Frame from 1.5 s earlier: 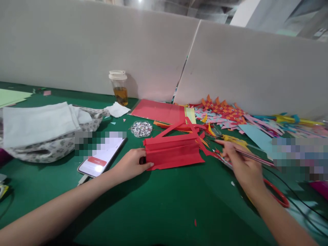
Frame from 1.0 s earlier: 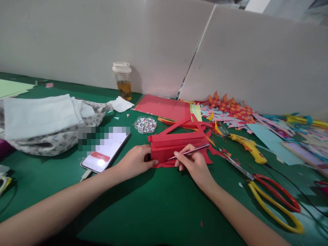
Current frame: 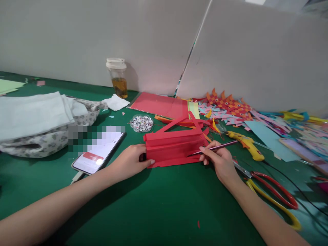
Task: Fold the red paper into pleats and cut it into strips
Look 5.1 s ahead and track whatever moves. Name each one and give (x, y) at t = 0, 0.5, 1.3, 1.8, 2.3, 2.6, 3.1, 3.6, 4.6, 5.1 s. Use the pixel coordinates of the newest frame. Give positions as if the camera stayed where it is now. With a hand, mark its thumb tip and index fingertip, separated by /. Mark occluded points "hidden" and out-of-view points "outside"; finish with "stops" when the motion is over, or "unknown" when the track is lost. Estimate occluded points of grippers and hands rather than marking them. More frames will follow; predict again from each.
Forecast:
slim metallic pink craft knife: (213, 148) (221, 148) (219, 148) (222, 147) (221, 148) (222, 147) (222, 147) (223, 148) (241, 146) (222, 148)
right hand: (201, 146)/(207, 151) (209, 146)/(215, 151) (209, 146)/(215, 150) (210, 146)/(216, 150) (209, 146)/(216, 150) (210, 146)/(217, 150) (211, 146)/(218, 150) (213, 146)/(221, 150) (228, 142)/(237, 148) (211, 146)/(219, 150)

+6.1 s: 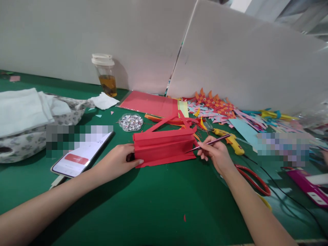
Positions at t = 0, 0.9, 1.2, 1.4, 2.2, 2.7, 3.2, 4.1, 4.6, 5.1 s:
slim metallic pink craft knife: (209, 143) (222, 142) (205, 143) (210, 143) (208, 143) (213, 143) (215, 143) (189, 149) (176, 153) (202, 147)
right hand: (198, 143)/(206, 147) (208, 140)/(215, 144) (195, 143)/(202, 147) (199, 141)/(207, 146) (198, 143)/(204, 146) (200, 142)/(207, 147) (205, 141)/(211, 146) (186, 147)/(187, 151) (171, 153)/(170, 156) (197, 143)/(198, 147)

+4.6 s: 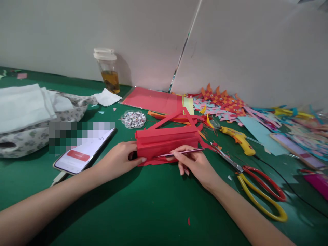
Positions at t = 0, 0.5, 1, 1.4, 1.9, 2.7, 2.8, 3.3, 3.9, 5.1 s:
slim metallic pink craft knife: (180, 152) (209, 146) (218, 142) (223, 142) (229, 142) (224, 143) (225, 142) (227, 143) (225, 143) (224, 143)
right hand: (175, 152)/(174, 155) (203, 142)/(205, 146) (211, 140)/(211, 144) unknown

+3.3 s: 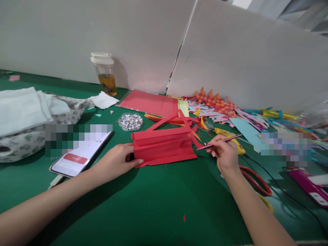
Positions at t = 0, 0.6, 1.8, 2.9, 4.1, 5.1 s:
slim metallic pink craft knife: (219, 143) (217, 143) (216, 143) (216, 143) (213, 141) (169, 152)
right hand: (212, 142)/(212, 145) (210, 142)/(211, 145) (210, 141)/(211, 145) (210, 141)/(211, 145) (210, 137)/(206, 140) (167, 148)/(172, 152)

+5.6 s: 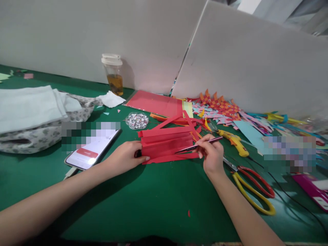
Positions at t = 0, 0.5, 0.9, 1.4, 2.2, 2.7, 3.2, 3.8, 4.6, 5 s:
slim metallic pink craft knife: (199, 146) (176, 149) (202, 145) (188, 148) (178, 151) (197, 148) (179, 151) (181, 149) (177, 150) (186, 148)
right hand: (196, 141)/(200, 145) (177, 147)/(181, 150) (200, 141)/(202, 145) (185, 145)/(189, 150) (175, 150)/(180, 153) (194, 144)/(197, 149) (178, 149)/(181, 153) (179, 146)/(183, 151) (176, 148)/(180, 152) (184, 144)/(188, 149)

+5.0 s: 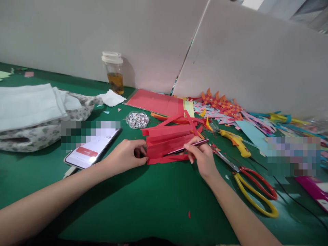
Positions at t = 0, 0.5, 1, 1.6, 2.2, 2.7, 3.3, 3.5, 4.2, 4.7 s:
pleated red paper: (170, 143) (170, 143) (170, 142) (170, 143) (170, 143) (169, 143) (157, 124) (164, 124) (164, 129) (163, 133)
slim metallic pink craft knife: (187, 148) (176, 151) (189, 147) (191, 147) (177, 150) (194, 146) (227, 140) (202, 140) (207, 150) (188, 150)
left hand: (144, 158)/(149, 155) (144, 158)/(149, 155) (144, 158)/(149, 155) (144, 158)/(148, 155) (145, 158)/(148, 155) (145, 158)/(148, 156) (146, 138)/(139, 139) (152, 146)/(149, 146) (154, 161)/(161, 157) (161, 179)/(167, 164)
right hand: (185, 144)/(189, 148) (174, 148)/(177, 153) (187, 144)/(190, 149) (190, 143)/(194, 148) (175, 149)/(178, 153) (193, 141)/(196, 146) (227, 134)/(218, 133) (194, 139)/(197, 145) (197, 140)/(192, 144) (179, 146)/(179, 150)

